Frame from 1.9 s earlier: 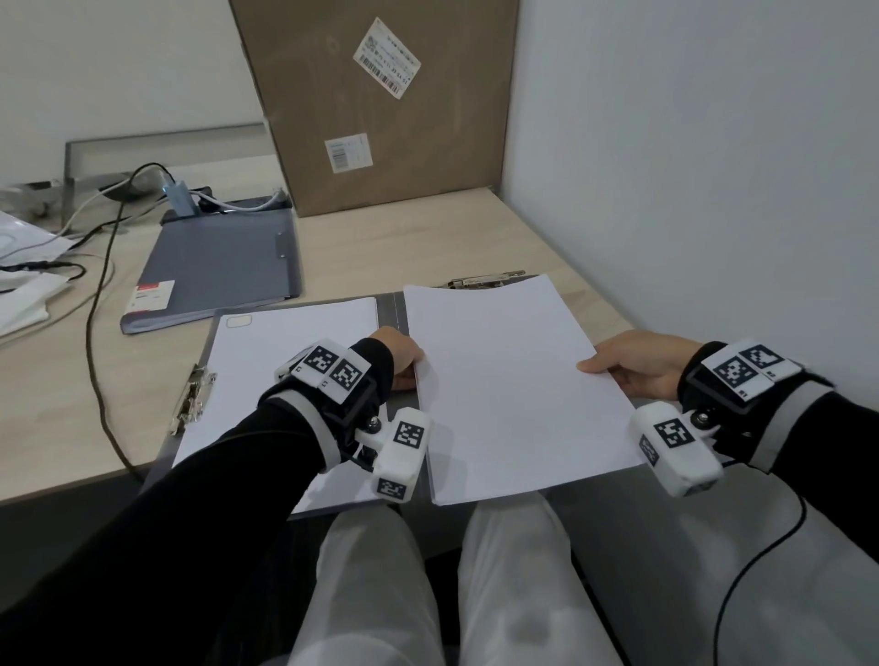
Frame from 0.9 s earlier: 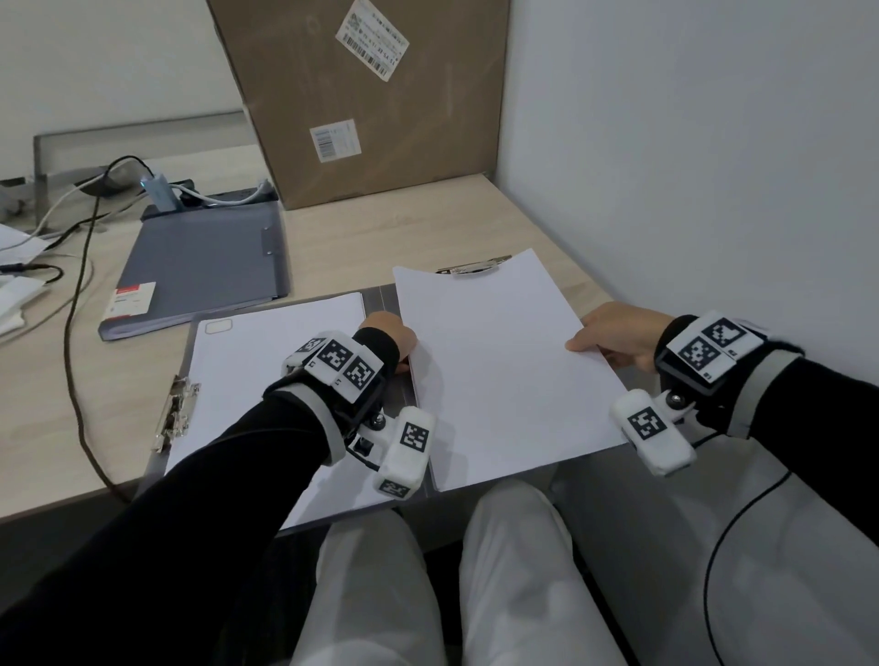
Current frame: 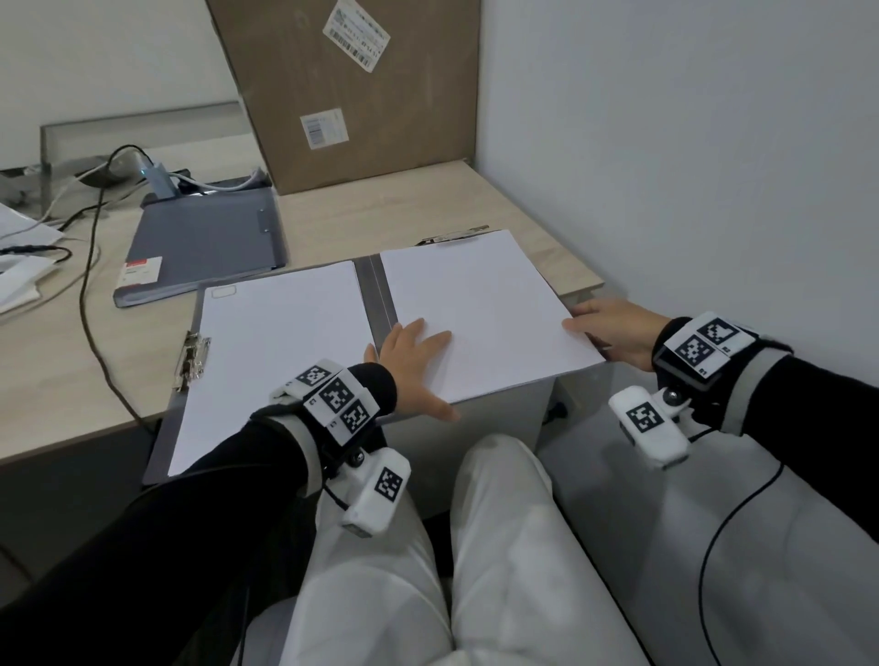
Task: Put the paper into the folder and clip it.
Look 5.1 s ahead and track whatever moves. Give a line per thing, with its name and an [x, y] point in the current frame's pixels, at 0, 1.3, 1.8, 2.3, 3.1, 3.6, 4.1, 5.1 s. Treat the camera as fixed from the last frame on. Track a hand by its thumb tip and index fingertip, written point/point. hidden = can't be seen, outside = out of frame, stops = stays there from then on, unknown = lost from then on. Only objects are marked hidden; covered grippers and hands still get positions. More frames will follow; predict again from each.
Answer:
left hand: [458, 417]/[447, 330] [457, 417]/[445, 330] [472, 340]/[451, 292] [448, 302]/[454, 302] [464, 218]/[470, 212] [459, 196]/[457, 204] [420, 228]/[412, 234] [416, 245]/[391, 266]
right hand: [566, 324]/[559, 330] [580, 376]/[570, 320] [556, 300]/[559, 264] [467, 299]/[476, 262] [454, 305]/[466, 261] stops

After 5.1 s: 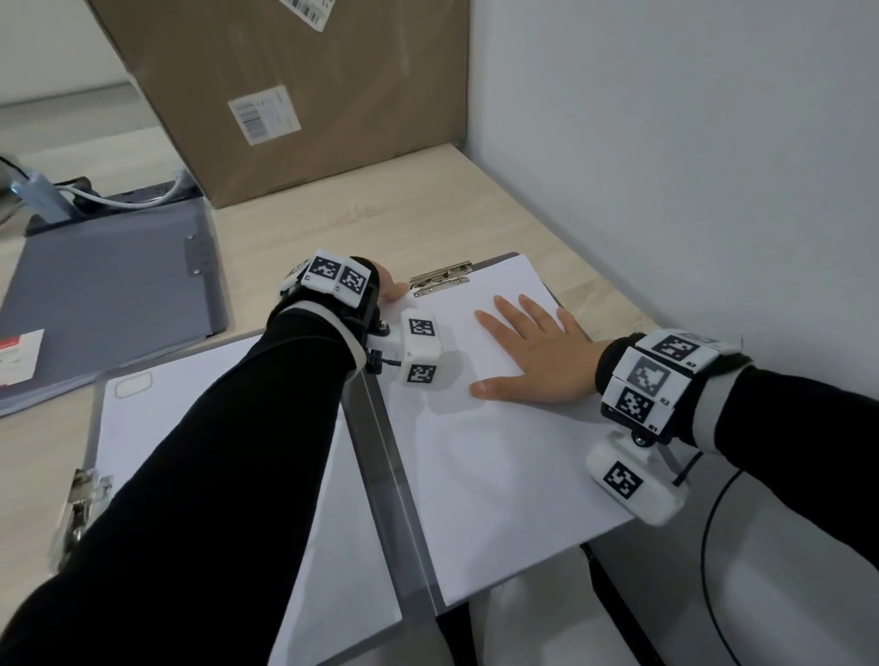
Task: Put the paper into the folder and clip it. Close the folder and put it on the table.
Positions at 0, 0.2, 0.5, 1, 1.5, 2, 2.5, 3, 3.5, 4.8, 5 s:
white paper sheets: [494, 419] [494, 419] [494, 419] [494, 419] [550, 404] [566, 374] [576, 383] [600, 374] [593, 388] hidden hidden
gray clip folder: [382, 460] [382, 460] [382, 460] [382, 460] [426, 445] [449, 415] [452, 431] [476, 462] [471, 455] [534, 346] [482, 312]
left hand: [405, 284]/[374, 314] [402, 276]/[371, 291] [337, 295]/[344, 308] [390, 490]/[365, 430] [432, 471]/[406, 404] [219, 506]/[174, 483] [183, 491]/[159, 495] [167, 484]/[180, 430] [518, 399]/[391, 245] [433, 383]/[419, 392] [392, 368]/[394, 367]
right hand: [472, 390]/[478, 311] [471, 389]/[477, 312] [480, 374]/[487, 307] [576, 416]/[603, 361] [660, 391]/[686, 415] [690, 376]/[698, 379] [697, 375]/[702, 387] [729, 342]/[734, 340] [691, 351]/[703, 371] [635, 366]/[630, 329] [596, 330]/[589, 289]

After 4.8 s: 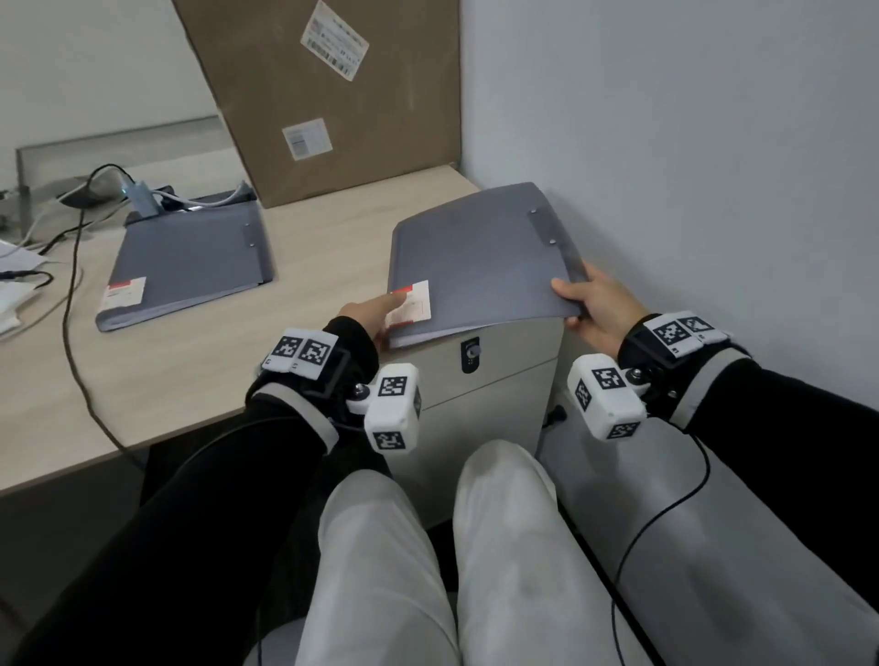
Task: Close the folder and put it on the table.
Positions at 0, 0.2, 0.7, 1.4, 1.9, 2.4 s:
gray clip folder: [481, 264] [444, 236] [246, 225] [180, 246] [184, 249] [179, 243]
left hand: [415, 293]/[408, 309] [387, 276]/[389, 278] [188, 268]/[187, 262] [134, 281]/[128, 302] [129, 292]/[120, 301] [124, 278]/[100, 290]
right hand: [552, 282]/[549, 258] [523, 255]/[519, 230] [317, 223]/[318, 217] [236, 253]/[260, 262] [250, 261]/[266, 252] [243, 247]/[266, 236]

